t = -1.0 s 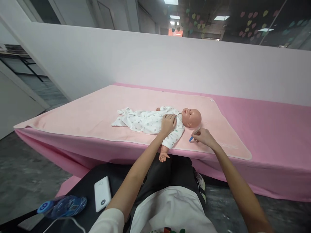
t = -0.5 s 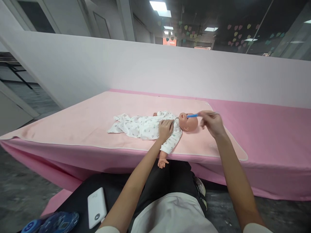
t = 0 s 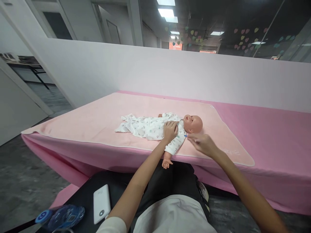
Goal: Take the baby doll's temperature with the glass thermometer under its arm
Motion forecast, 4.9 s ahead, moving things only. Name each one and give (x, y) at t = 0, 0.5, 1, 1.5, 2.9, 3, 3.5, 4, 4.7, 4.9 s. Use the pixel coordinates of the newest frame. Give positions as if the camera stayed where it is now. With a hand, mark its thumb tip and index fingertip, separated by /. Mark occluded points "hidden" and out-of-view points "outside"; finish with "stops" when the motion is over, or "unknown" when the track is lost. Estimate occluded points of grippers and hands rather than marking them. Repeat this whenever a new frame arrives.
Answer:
glass thermometer with blue end: (197, 126) (192, 133) (198, 140) hidden (200, 141) stops
left hand: (177, 126)/(179, 123) (177, 125)/(178, 120) (176, 124)/(178, 124) (176, 124)/(177, 124) (167, 125)/(168, 123) stops

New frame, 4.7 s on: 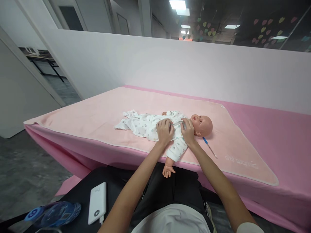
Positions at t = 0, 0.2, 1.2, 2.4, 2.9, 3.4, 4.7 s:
right hand: (183, 123)/(179, 120) (183, 123)/(179, 120) (182, 123)/(180, 119) (184, 124)/(180, 120) (175, 126)/(171, 123) (176, 123)/(172, 121) unknown

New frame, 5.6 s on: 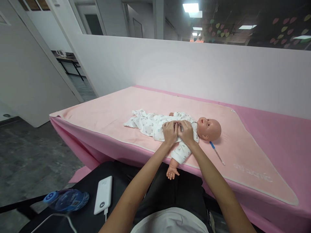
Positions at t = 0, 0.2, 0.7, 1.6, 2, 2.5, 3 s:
left hand: (176, 124)/(178, 125) (176, 124)/(177, 125) (168, 127)/(169, 126) (169, 129)/(170, 126) (170, 128)/(169, 126) (170, 126)/(169, 126) (160, 125)/(162, 124)

